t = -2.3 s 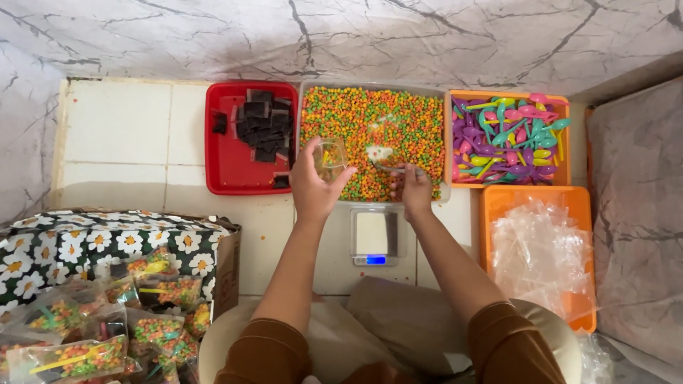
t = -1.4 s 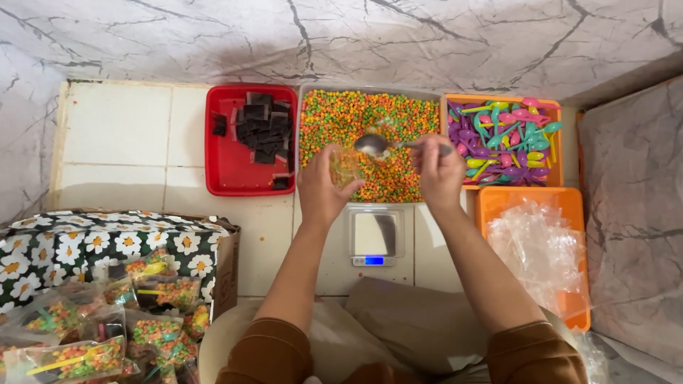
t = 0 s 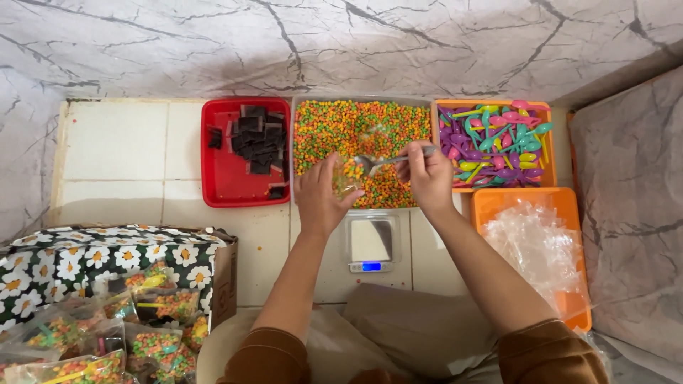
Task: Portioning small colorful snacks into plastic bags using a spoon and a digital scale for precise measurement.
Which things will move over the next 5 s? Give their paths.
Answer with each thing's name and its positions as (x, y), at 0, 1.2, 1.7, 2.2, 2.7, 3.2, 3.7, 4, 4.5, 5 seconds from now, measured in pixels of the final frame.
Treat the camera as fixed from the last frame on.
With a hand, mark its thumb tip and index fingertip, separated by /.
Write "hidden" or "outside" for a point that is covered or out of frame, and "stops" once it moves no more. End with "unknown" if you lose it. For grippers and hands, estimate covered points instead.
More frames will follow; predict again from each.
clear plastic snack bag: (348, 176) (367, 273) (386, 367) (359, 258) (357, 243) (357, 243) (357, 243) (357, 243) (357, 232) hidden
left hand: (366, 191)/(336, 153) (355, 288)/(376, 214) outside/(398, 343) (340, 255)/(331, 251) (332, 226)/(311, 221) (309, 256)/(303, 251) (299, 260)/(291, 260) (317, 237)/(310, 237) (336, 227)/(329, 224) (359, 279)/(356, 273)
right hand: (416, 144)/(403, 156) (401, 261)/(396, 241) (412, 362)/(414, 360) (469, 315)/(465, 308) (443, 307)/(440, 301) (441, 310)/(444, 310) (444, 314)/(445, 314) (440, 309)/(441, 309) (435, 299)/(436, 300) (349, 282)/(383, 233)

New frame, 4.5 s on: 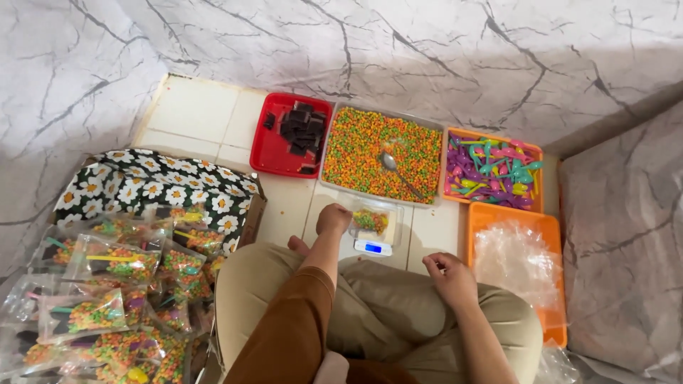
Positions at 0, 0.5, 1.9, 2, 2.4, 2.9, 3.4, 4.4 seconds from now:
clear plastic snack bag: (368, 221) hidden (325, 140) (326, 138) (335, 146) (365, 185) (410, 241) (440, 341)
dark chocolate piece: (269, 121) (269, 121) (275, 109) (280, 111) (312, 121) (360, 177) (424, 256) hidden
left hand: (351, 212)/(346, 211) (375, 209)/(372, 210) (286, 137)/(281, 125) (291, 132)/(287, 120) (315, 143)/(313, 134) (358, 185)/(353, 169) (416, 261)/(407, 209) (452, 337)/(455, 325)
right hand: (427, 261)/(427, 265) (363, 228)/(396, 188) (310, 148)/(325, 123) (313, 144)/(329, 120) (320, 153)/(338, 126) (348, 194)/(368, 164) (387, 243)/(426, 215) (455, 325)/(457, 313)

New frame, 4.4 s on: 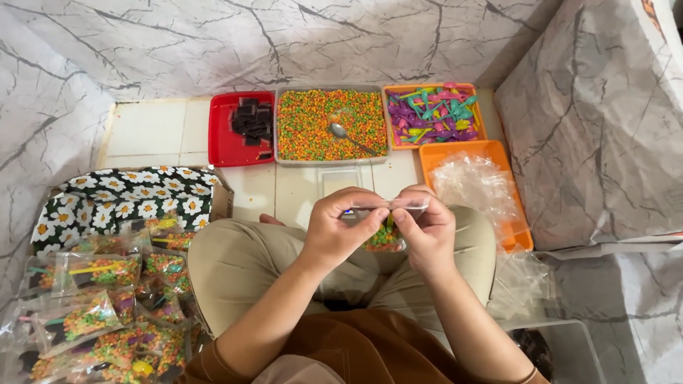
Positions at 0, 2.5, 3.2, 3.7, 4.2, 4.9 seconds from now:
clear plastic snack bag: (384, 227) (2, 290) hidden hidden hidden hidden
left hand: (385, 213)/(385, 204) (11, 279)/outside (315, 209)/(314, 202) (313, 201)/(311, 197) (310, 196)/(309, 191) (374, 190)/(369, 182)

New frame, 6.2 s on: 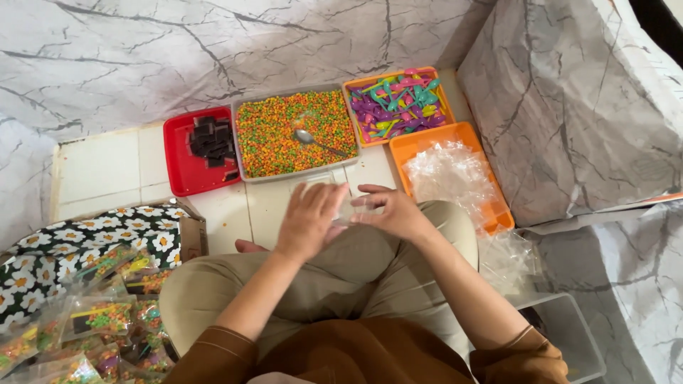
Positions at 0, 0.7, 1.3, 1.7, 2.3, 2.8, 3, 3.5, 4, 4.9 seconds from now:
metal spoon: (318, 143) (318, 143) (318, 143) (318, 143) (318, 143) (318, 143) (318, 143) (325, 149) (314, 122) (309, 126)
clear plastic snack bag: (350, 209) (373, 150) (353, 115) (352, 115) (358, 122) (272, 166) (255, 163) (247, 147) (246, 145) (269, 153)
small teal plastic spoon: hidden hidden hidden hidden (372, 111) (274, 172) (253, 170) (250, 153) (248, 151) (267, 158)
left hand: (347, 225)/(348, 184) (371, 164)/(365, 140) (365, 123)/(350, 102) (367, 124)/(350, 101) (371, 137)/(349, 104) (288, 168)/(268, 149) (271, 164)/(252, 153) (262, 142)/(240, 138) (260, 137)/(239, 137) (289, 161)/(259, 141)
right hand: (355, 221)/(355, 203) (388, 151)/(387, 149) (380, 115)/(380, 115) (377, 115)/(380, 115) (382, 112)/(378, 103) (361, 155)/(359, 152) (347, 155)/(346, 153) (344, 160)/(352, 161) (327, 119)/(326, 114) (328, 112)/(320, 118)

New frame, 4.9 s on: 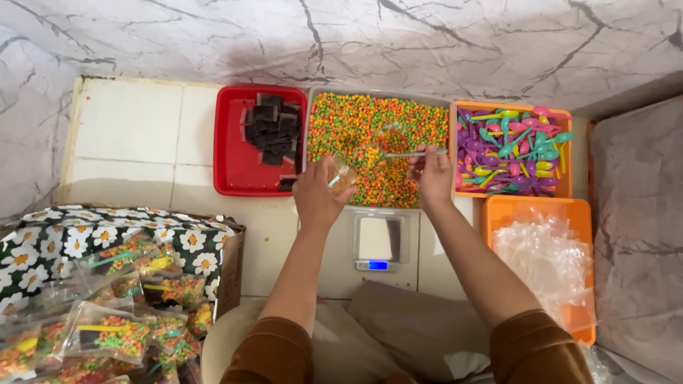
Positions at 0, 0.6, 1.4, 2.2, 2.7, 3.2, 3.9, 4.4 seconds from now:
metal spoon: (399, 156) (411, 147) (398, 171) (426, 155) (396, 179) (411, 159) (420, 167) (402, 177)
left hand: (360, 193)/(331, 157) (359, 181)/(329, 151) (359, 187)/(332, 153) (358, 179)/(332, 152) (359, 179)/(328, 151) (369, 191)/(339, 153) (364, 180)/(325, 149) (366, 180)/(328, 149)
right hand: (433, 148)/(418, 150) (445, 145)/(431, 144) (430, 167)/(417, 167) (456, 158)/(444, 154) (416, 177)/(405, 175) (451, 151)/(437, 153) (443, 171)/(434, 165) (427, 177)/(416, 175)

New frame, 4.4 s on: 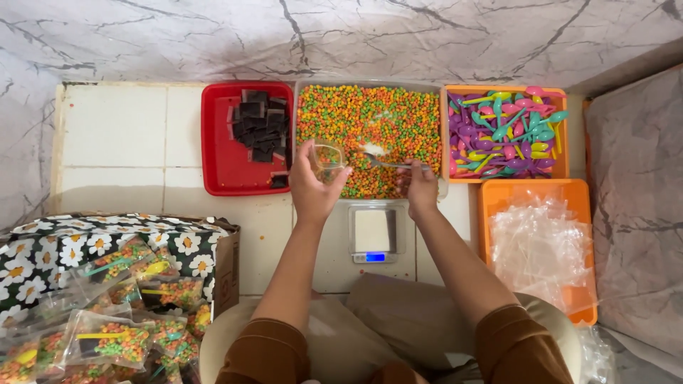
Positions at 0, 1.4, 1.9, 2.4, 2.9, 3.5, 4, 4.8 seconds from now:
clear plastic snack bag: (328, 162) (342, 242) (384, 370) (379, 288) (358, 224) (358, 234) stops
left hand: (354, 170)/(313, 141) (330, 233)/(339, 171) (382, 347)/(384, 273) (354, 265)/(347, 258) (334, 213)/(328, 212) (302, 223)/(299, 224) (282, 238)/(280, 241) (333, 220)/(332, 218)
right hand: (419, 163)/(407, 161) (430, 206)/(443, 199) (396, 317)/(393, 310) (446, 278)/(451, 261) (463, 252)/(462, 241) (463, 254)/(459, 243) (467, 259)/(465, 249) (439, 248)/(438, 238)

